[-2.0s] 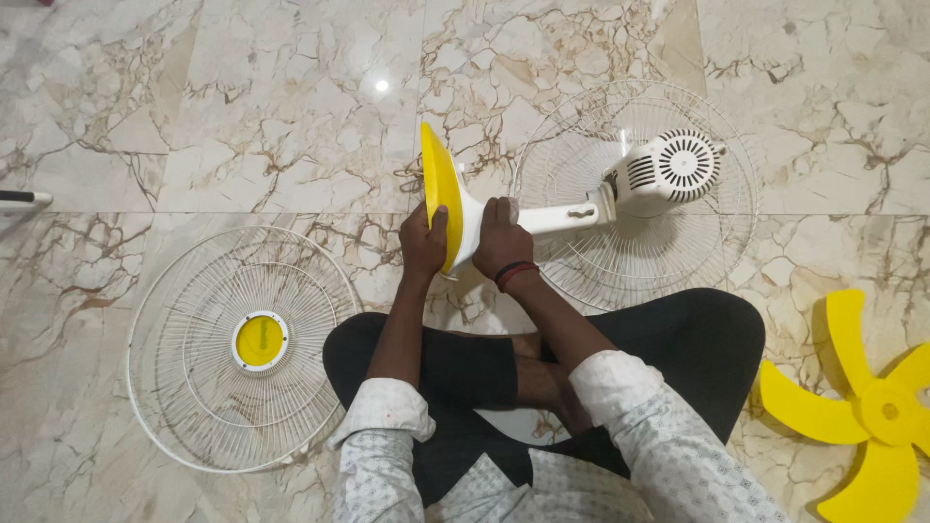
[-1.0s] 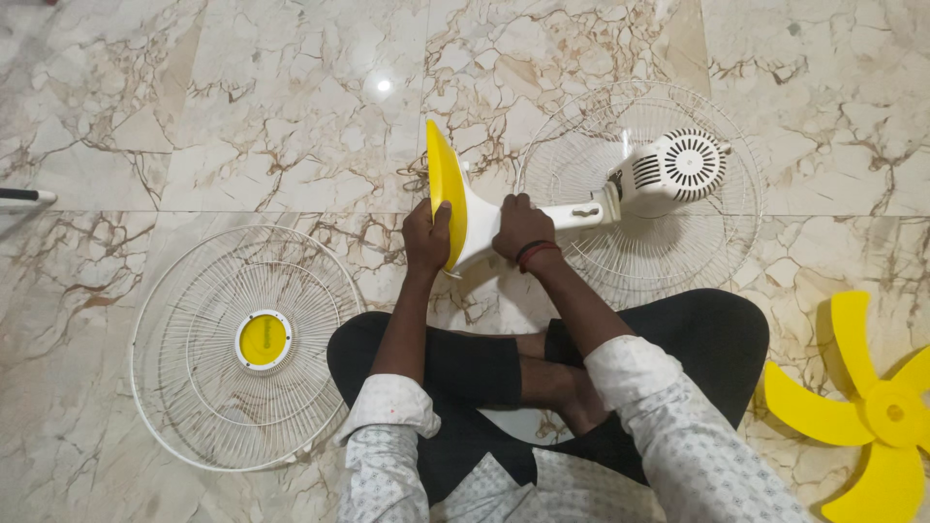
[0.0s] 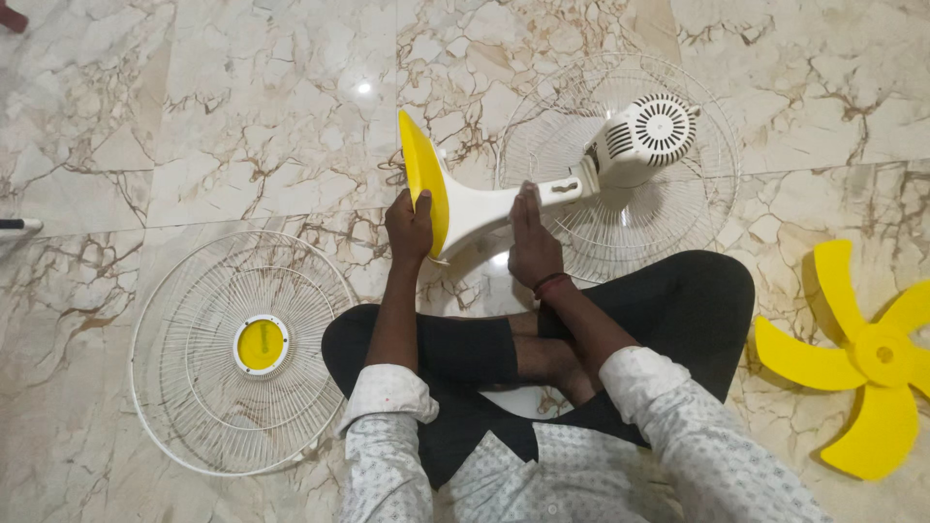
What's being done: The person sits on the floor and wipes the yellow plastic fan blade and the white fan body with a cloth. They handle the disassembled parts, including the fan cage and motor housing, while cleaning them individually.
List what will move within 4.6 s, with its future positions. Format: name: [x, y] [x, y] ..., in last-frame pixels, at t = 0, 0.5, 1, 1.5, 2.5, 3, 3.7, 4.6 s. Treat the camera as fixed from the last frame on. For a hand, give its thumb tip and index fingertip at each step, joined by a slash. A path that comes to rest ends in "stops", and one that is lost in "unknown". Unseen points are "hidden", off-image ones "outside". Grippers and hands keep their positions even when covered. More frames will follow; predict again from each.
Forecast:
white fan body with yellow base and rear cage: [554, 192] [554, 197] [553, 196] [554, 194] [559, 197] [559, 203] [554, 214] [559, 209]
grey checked cloth: [529, 196] [604, 108] [608, 127] [616, 125] [639, 119] [628, 125] [607, 116] [628, 120]
left hand: [425, 192]/[426, 206] [424, 192]/[425, 205] [427, 192]/[430, 201] [427, 192]/[431, 201] [430, 194]/[429, 199] [440, 208]/[428, 206] [438, 228]/[428, 214] [441, 221]/[433, 214]
right hand: [527, 243]/[523, 194] [612, 131]/[603, 109] [592, 170]/[602, 155] [577, 177]/[585, 176] [640, 162]/[624, 144] [640, 159]/[617, 147] [590, 150]/[595, 141] [631, 168]/[615, 143]

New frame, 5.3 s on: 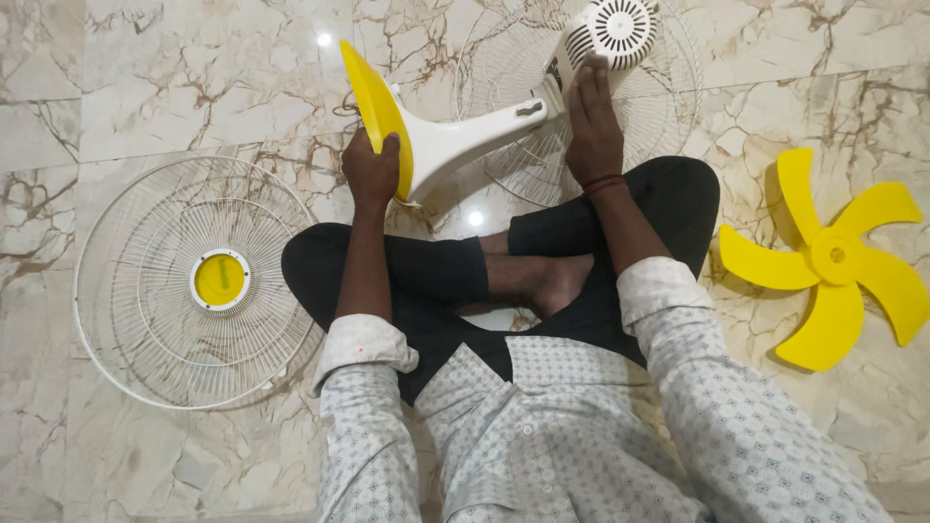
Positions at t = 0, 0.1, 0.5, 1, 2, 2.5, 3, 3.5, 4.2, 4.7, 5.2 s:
grey checked cloth: [596, 64] [590, 70] [574, 94] [576, 123] [650, 111] [582, 119] [572, 136] [561, 156] [530, 104] [527, 123] [511, 137]
right hand: [588, 108]/[572, 77] [585, 116]/[571, 86] [577, 132]/[560, 105] [576, 127]/[589, 98] [677, 110]/[691, 90] [613, 86]/[631, 77] [583, 112]/[599, 84] [564, 147]/[570, 120] [538, 105]/[546, 74] [548, 107]/[547, 90] [537, 113]/[522, 90]

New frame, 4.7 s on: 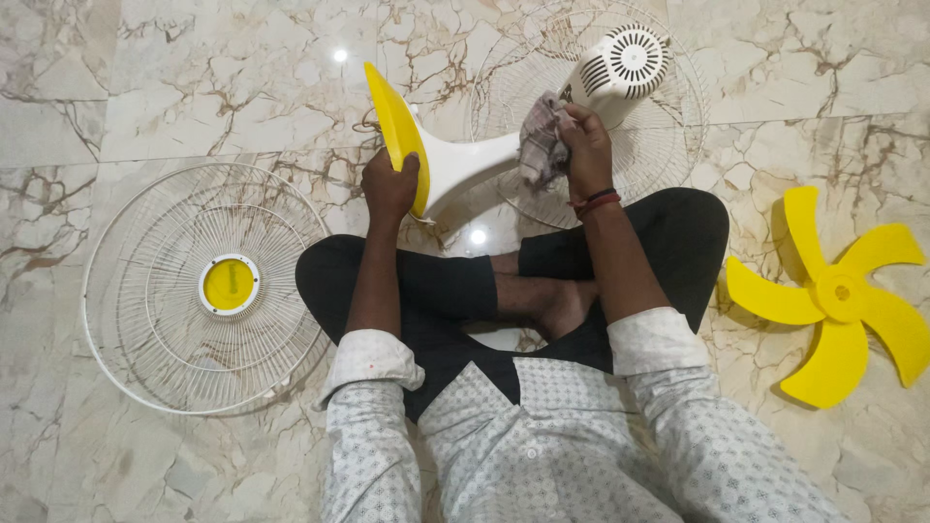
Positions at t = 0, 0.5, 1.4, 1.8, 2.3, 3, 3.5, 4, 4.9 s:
white fan body with yellow base and rear cage: [532, 145] [533, 146] [528, 135] [526, 126] [528, 111] stops
grey checked cloth: [543, 141] [529, 153] [486, 149] [466, 139] [482, 146] [490, 136] [481, 145] [482, 122] [463, 145]
left hand: [413, 155]/[408, 154] [415, 156]/[408, 154] [415, 152]/[405, 156] [409, 145]/[399, 146] [411, 135]/[407, 138] stops
right hand: [565, 127]/[564, 111] [555, 132]/[542, 110] [462, 164]/[463, 136] [446, 123]/[456, 138] [445, 111]/[466, 136] [441, 131]/[451, 147] [443, 115]/[470, 138] [449, 125]/[454, 117] [446, 195]/[430, 154]

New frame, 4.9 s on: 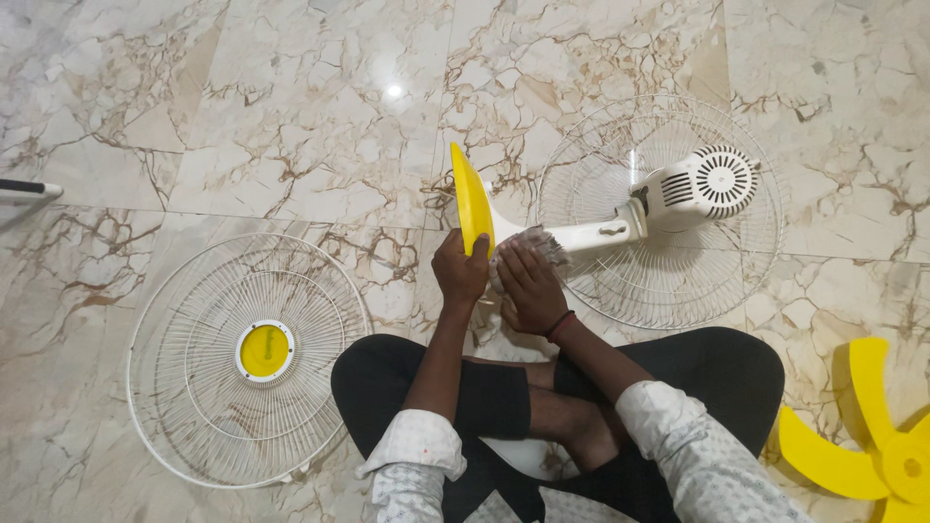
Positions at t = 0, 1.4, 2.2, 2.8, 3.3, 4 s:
grey checked cloth: [532, 251] [506, 217] [557, 239] [541, 249] [572, 242] [561, 235]
right hand: [507, 296]/[498, 257] [518, 258]/[509, 228] [561, 257]/[551, 225] [526, 279]/[522, 245] [559, 254]/[551, 234] [559, 251]/[558, 213]

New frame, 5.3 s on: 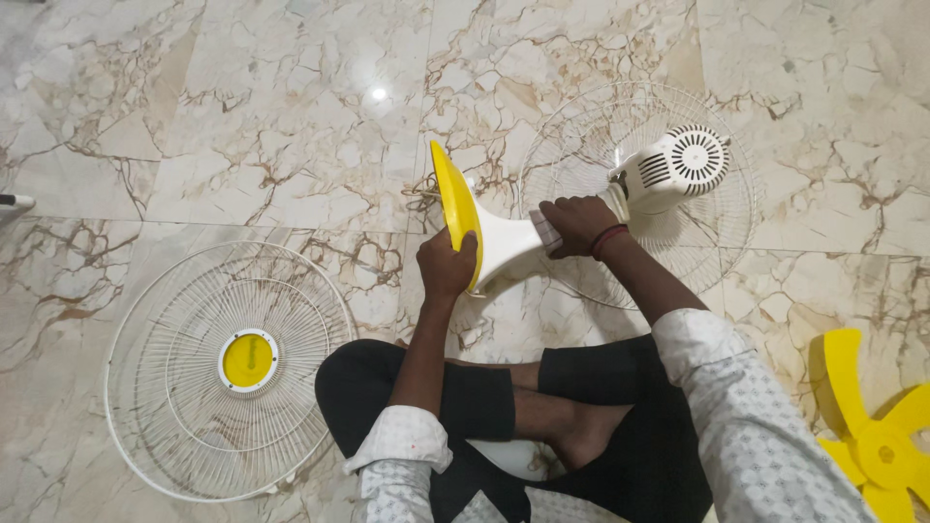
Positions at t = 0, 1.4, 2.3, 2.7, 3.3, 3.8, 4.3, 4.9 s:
white fan body with yellow base and rear cage: [583, 219] [582, 231] stops
grey checked cloth: [551, 228] [517, 242] [501, 249] [527, 236] [475, 252] [450, 209] [429, 155] [432, 156]
left hand: [472, 232]/[467, 229] [439, 227]/[441, 213] [461, 219]/[467, 219] [445, 216]/[458, 209] [457, 232]/[458, 209] [433, 237]/[450, 201] [443, 220]/[454, 201] [444, 225]/[456, 207]
right hand: [554, 253]/[549, 211] [516, 273]/[511, 214] [490, 288]/[501, 237] [501, 255]/[518, 224] [449, 294]/[468, 243] [430, 237]/[426, 203] [423, 172]/[419, 144] [429, 188]/[423, 153]

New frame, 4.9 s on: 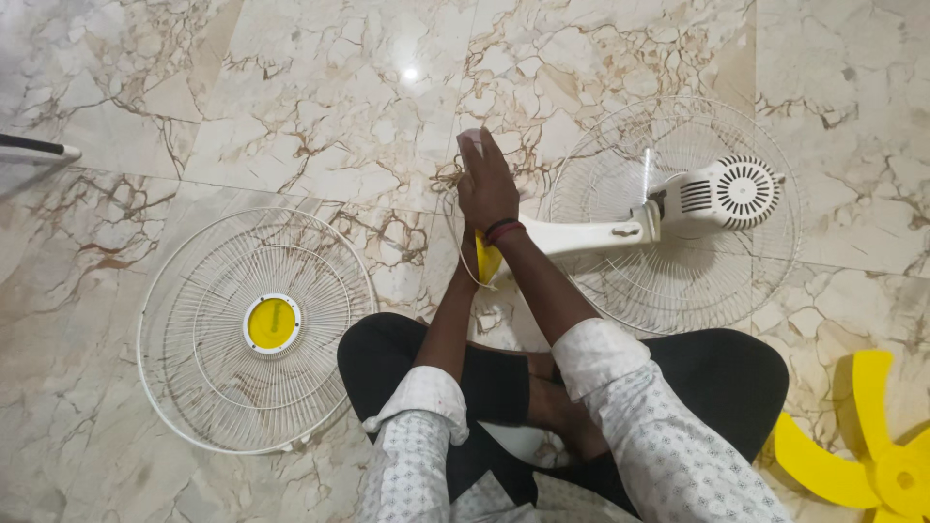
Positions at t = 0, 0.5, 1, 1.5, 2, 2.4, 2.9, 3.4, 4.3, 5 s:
grey checked cloth: [474, 145] [485, 238] [491, 205] [480, 133] [484, 142] [498, 199] [493, 255] [495, 198] [478, 148] [495, 221]
left hand: [477, 216]/[490, 198] [473, 240]/[488, 219] [468, 216]/[500, 207] [484, 208]/[494, 198] [488, 222]/[487, 203] [481, 211]/[493, 194] [479, 234]/[495, 217] [471, 215]/[494, 202] [470, 221]/[488, 203] [484, 228]/[504, 216]
right hand: [467, 178]/[464, 141] [463, 269]/[466, 232] [473, 218]/[482, 181] [482, 142]/[472, 122] [486, 152]/[480, 129] [485, 210]/[494, 178] [468, 270]/[491, 233] [477, 205]/[490, 173] [474, 162]/[482, 134] [471, 235]/[483, 199]

